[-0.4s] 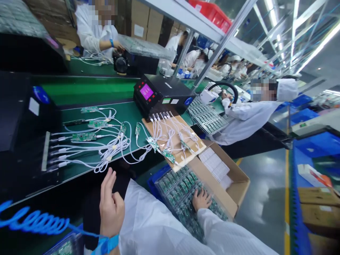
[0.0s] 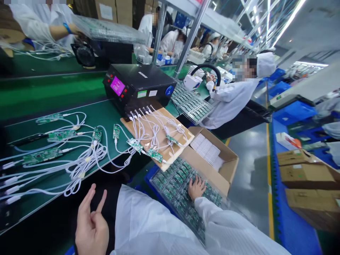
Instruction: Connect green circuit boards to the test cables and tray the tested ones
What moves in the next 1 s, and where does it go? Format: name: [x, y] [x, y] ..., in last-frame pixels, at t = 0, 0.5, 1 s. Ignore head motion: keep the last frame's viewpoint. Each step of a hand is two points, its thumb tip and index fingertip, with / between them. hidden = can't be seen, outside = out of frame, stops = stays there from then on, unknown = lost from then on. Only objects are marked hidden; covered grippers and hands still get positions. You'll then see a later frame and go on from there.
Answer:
left hand: [103, 206]/[94, 188] [102, 207]/[102, 189] [104, 229]/[107, 208]

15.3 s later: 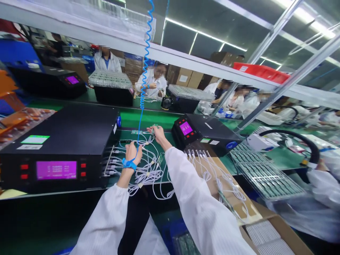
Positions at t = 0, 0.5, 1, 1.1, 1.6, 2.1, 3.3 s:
green circuit board: [151, 130] [147, 133] [142, 136] [148, 128] [156, 123] [146, 125] [152, 121]
green circuit board: hidden hidden hidden [149, 130] [157, 125] [147, 126] [153, 122]
left hand: [140, 146]/[137, 143] [133, 141]/[127, 138] [138, 141]/[142, 147] [138, 142]/[143, 148] [146, 143]/[149, 148] [134, 147]/[132, 143] [147, 135]/[146, 139]
right hand: [152, 127]/[151, 127] [131, 140]/[126, 137] [143, 135]/[140, 134] [146, 128]/[146, 127] [154, 118]/[158, 124] [144, 120]/[145, 122] [150, 122]/[151, 116]

